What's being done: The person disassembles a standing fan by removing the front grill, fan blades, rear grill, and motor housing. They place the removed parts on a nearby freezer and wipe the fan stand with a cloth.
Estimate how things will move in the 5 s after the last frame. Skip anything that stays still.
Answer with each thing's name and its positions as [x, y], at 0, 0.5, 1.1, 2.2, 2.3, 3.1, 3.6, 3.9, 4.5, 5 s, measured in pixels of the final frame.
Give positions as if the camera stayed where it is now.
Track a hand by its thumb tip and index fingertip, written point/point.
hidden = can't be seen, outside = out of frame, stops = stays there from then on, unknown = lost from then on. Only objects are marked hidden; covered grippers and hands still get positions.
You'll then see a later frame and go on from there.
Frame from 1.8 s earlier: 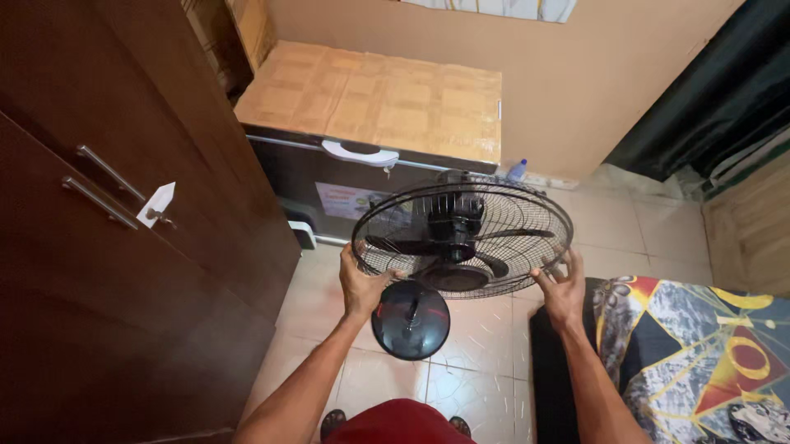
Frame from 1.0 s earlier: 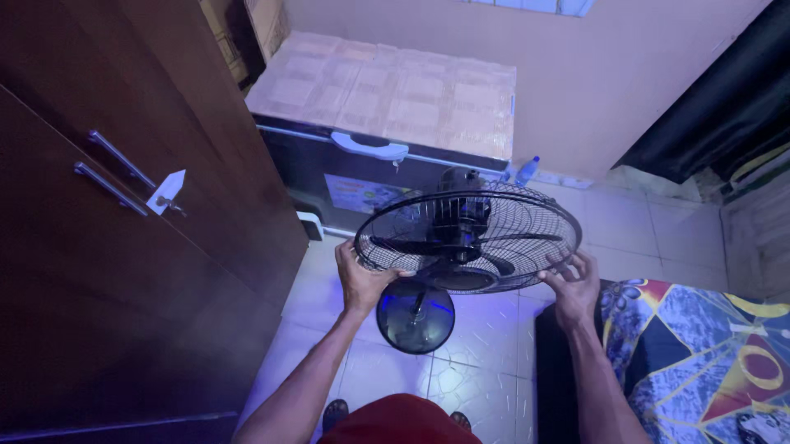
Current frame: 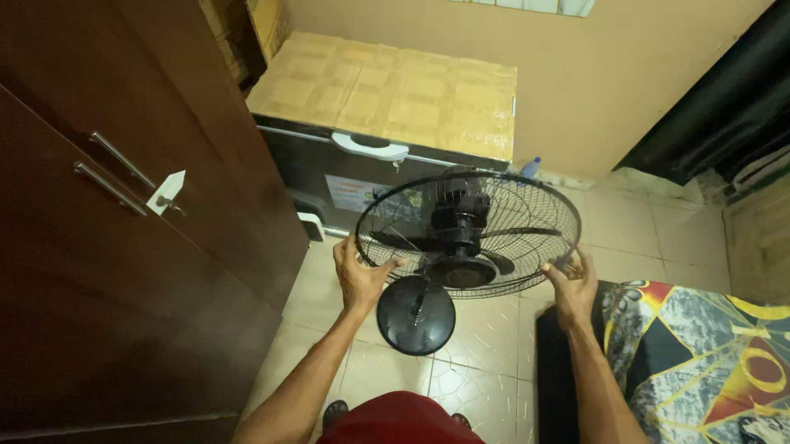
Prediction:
round wire front fan grill: [465, 257] [464, 254] [459, 275] [462, 256] [461, 252] [462, 243] [467, 244] [465, 241] [463, 239] [469, 243]
black standing fan with rear grill: [460, 210] [460, 207] [454, 209] [458, 205] [458, 204] [459, 194] [464, 194] stops
left hand: [401, 260]/[356, 230] [401, 257]/[356, 229] [397, 278]/[349, 250] [394, 254]/[352, 218] [394, 249]/[351, 216] [395, 238]/[352, 207] [401, 233]/[363, 210] [399, 230]/[362, 212] [399, 224]/[365, 204] [401, 235]/[364, 217]
right hand: [543, 266]/[569, 241] [541, 264]/[564, 242] [532, 289]/[556, 268] [542, 264]/[567, 243] [540, 261]/[566, 240] [538, 255]/[567, 237] [546, 257]/[572, 239] [544, 250]/[571, 233] [544, 250]/[572, 235] [548, 248]/[580, 225]

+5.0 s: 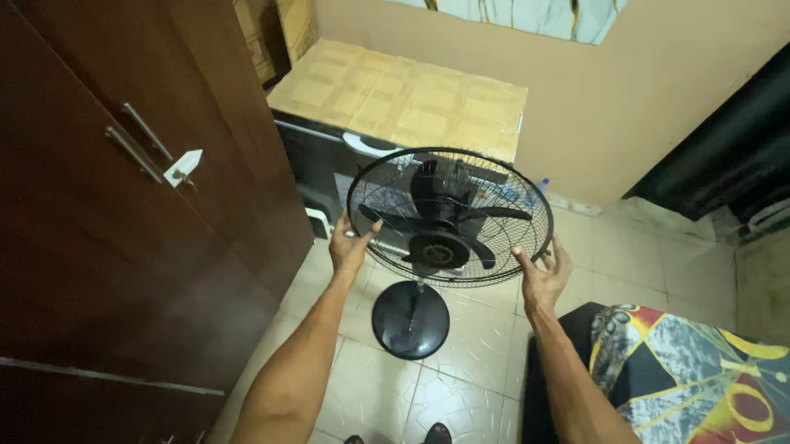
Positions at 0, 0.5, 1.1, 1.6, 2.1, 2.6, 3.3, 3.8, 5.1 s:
round wire front fan grill: [442, 239] [437, 240] [412, 240] [422, 246] [465, 255] [466, 254] [502, 357] outside [660, 380]
black standing fan with rear grill: [447, 189] [444, 190] [421, 189] [415, 193] [453, 199] [458, 195] [464, 198] stops
left hand: [379, 226]/[349, 207] [371, 230]/[345, 208] [352, 226]/[333, 208] [362, 228]/[334, 212] [405, 243]/[366, 221] [403, 237]/[374, 218] [391, 285]/[412, 287] [554, 358]/[548, 339] [568, 414]/[559, 401]
right hand: [515, 251]/[550, 232] [511, 251]/[545, 233] [486, 245]/[519, 235] [501, 260]/[532, 253] [553, 282]/[577, 275] [551, 277]/[572, 274] [665, 424]/[618, 391] outside outside

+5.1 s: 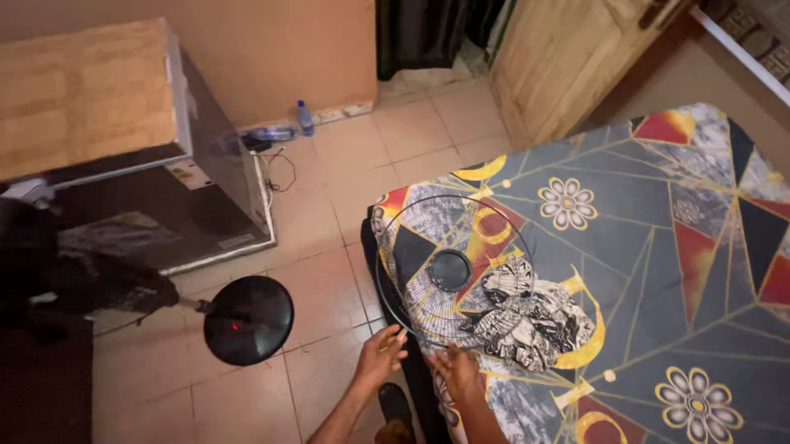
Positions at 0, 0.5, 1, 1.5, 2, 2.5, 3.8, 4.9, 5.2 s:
round wire front fan grill: [451, 270] [122, 295] stops
black five-blade fan propeller: outside outside outside outside [8, 180] [54, 178] [34, 183] [25, 180] [89, 210]
black standing fan with rear grill: [31, 253] [31, 253] [31, 253] [84, 175] [82, 134] [111, 133] [97, 131] [80, 96] [141, 131]
left hand: [398, 342]/[396, 331] [237, 402]/[238, 391] [134, 264]/[76, 233] [168, 228]/[172, 208] [191, 182]/[191, 191] [191, 178]/[190, 182] [204, 185]/[208, 181] [196, 150]/[199, 159] [236, 182]/[244, 181]
right hand: [451, 344]/[454, 341] [284, 375]/[283, 376] [164, 246]/[177, 255] [200, 208]/[212, 216] [206, 188]/[214, 190] [240, 180]/[245, 190] [233, 185]/[250, 188] [241, 169]/[252, 169] [279, 190]/[286, 193]

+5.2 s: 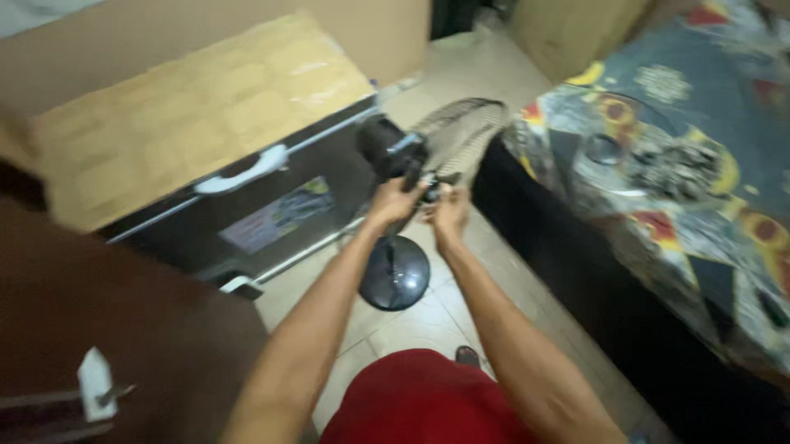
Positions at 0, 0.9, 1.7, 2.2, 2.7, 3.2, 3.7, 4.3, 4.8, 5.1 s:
black five-blade fan propeller: [426, 187] [421, 206] [421, 214] [422, 209] [421, 219] [420, 218] [420, 215] [418, 212] [416, 234] [424, 258]
black standing fan with rear grill: [391, 148] [402, 159] [398, 169] [400, 166] [398, 173] [394, 170] [396, 169] [391, 169] [286, 130] [286, 130]
small black blade cap: hidden [426, 214] [424, 224] [429, 218] [426, 229] [425, 226] [424, 224] [422, 222] [428, 240] [447, 253]
left hand: [426, 182]/[416, 188] [426, 196]/[412, 203] [429, 212]/[412, 209] [423, 215]/[416, 213] [423, 223]/[416, 220] [425, 218]/[412, 218] [419, 217]/[409, 215] [420, 213]/[410, 214] [414, 227]/[399, 227] [412, 248]/[404, 268]
right hand: [442, 187]/[439, 192] [436, 211]/[432, 216] [431, 229]/[424, 228] [433, 219]/[426, 225] [434, 222]/[434, 225] [432, 223]/[432, 224] [431, 223]/[430, 227] [427, 224]/[426, 227] [432, 235]/[429, 232] [455, 245]/[444, 249]

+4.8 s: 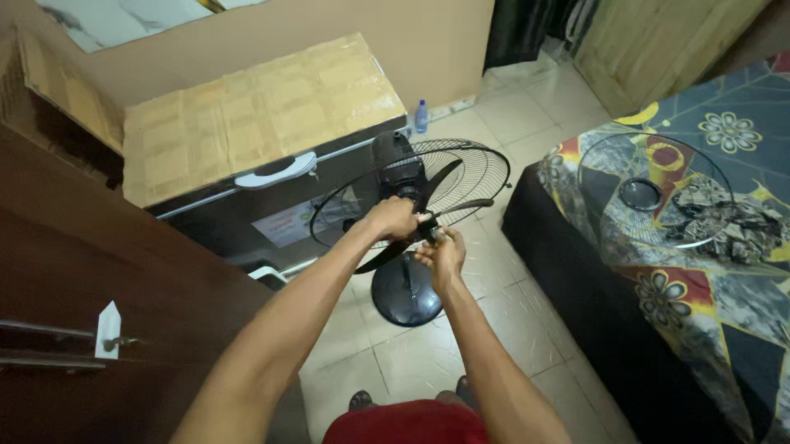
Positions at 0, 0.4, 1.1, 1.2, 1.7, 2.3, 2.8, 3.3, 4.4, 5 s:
black five-blade fan propeller: [425, 226] [418, 256] [418, 327] [420, 325] [446, 277] [368, 179] [205, 92] [135, 42] [69, 77] outside
small black blade cap: [436, 233] [445, 253] [451, 308] [452, 306] [470, 279] [422, 209] hidden hidden hidden hidden
left hand: [421, 219]/[409, 215] [408, 241]/[399, 258] [440, 292]/[444, 300] [439, 290]/[444, 298] [454, 273]/[460, 276] [418, 209]/[420, 210] [287, 132]/[289, 133] [195, 83]/[200, 98] [118, 127]/[127, 153] [160, 173]/[154, 184]
right hand: [441, 229]/[440, 225] [453, 247]/[443, 248] [438, 325]/[452, 316] [439, 324]/[454, 314] [480, 273]/[483, 264] [423, 215]/[427, 198] [313, 134]/[319, 111] [215, 79]/[219, 85] [159, 136]/[150, 132] [161, 145]/[149, 123]

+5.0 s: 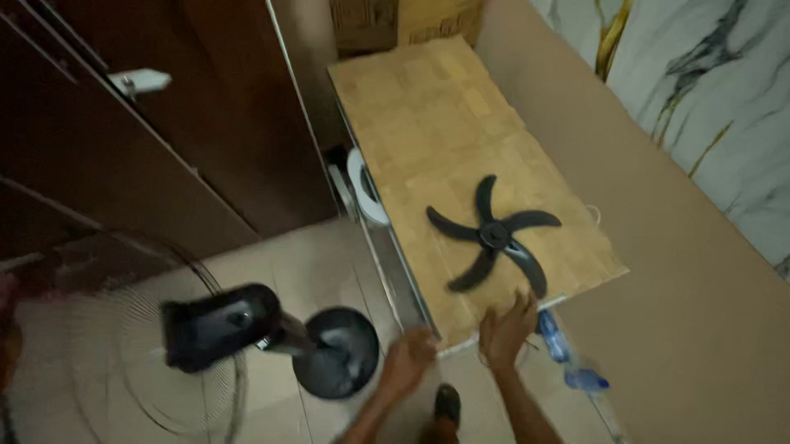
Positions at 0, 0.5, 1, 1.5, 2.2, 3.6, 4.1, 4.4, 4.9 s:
black standing fan with rear grill: [222, 326] [222, 326] [222, 326] [222, 326] [366, 304] [362, 340] [334, 340] [328, 340] [318, 351]
black grill lock nut: outside outside outside outside [480, 323] [522, 421] [522, 413] [527, 414] [533, 410]
left hand: [437, 347]/[430, 329] [332, 396]/[340, 356] [221, 291]/[234, 289] [372, 269]/[378, 276] [412, 305]/[426, 301] [465, 381]/[496, 383] [468, 364]/[490, 366] [463, 373]/[484, 367] [475, 366]/[490, 368]
right hand: [488, 313]/[515, 295] [361, 315]/[369, 302] [288, 346]/[299, 333] [364, 289]/[381, 294] [466, 319]/[472, 338] [490, 405]/[494, 406] [481, 397]/[498, 421] [492, 412]/[502, 426] [487, 408]/[509, 423]

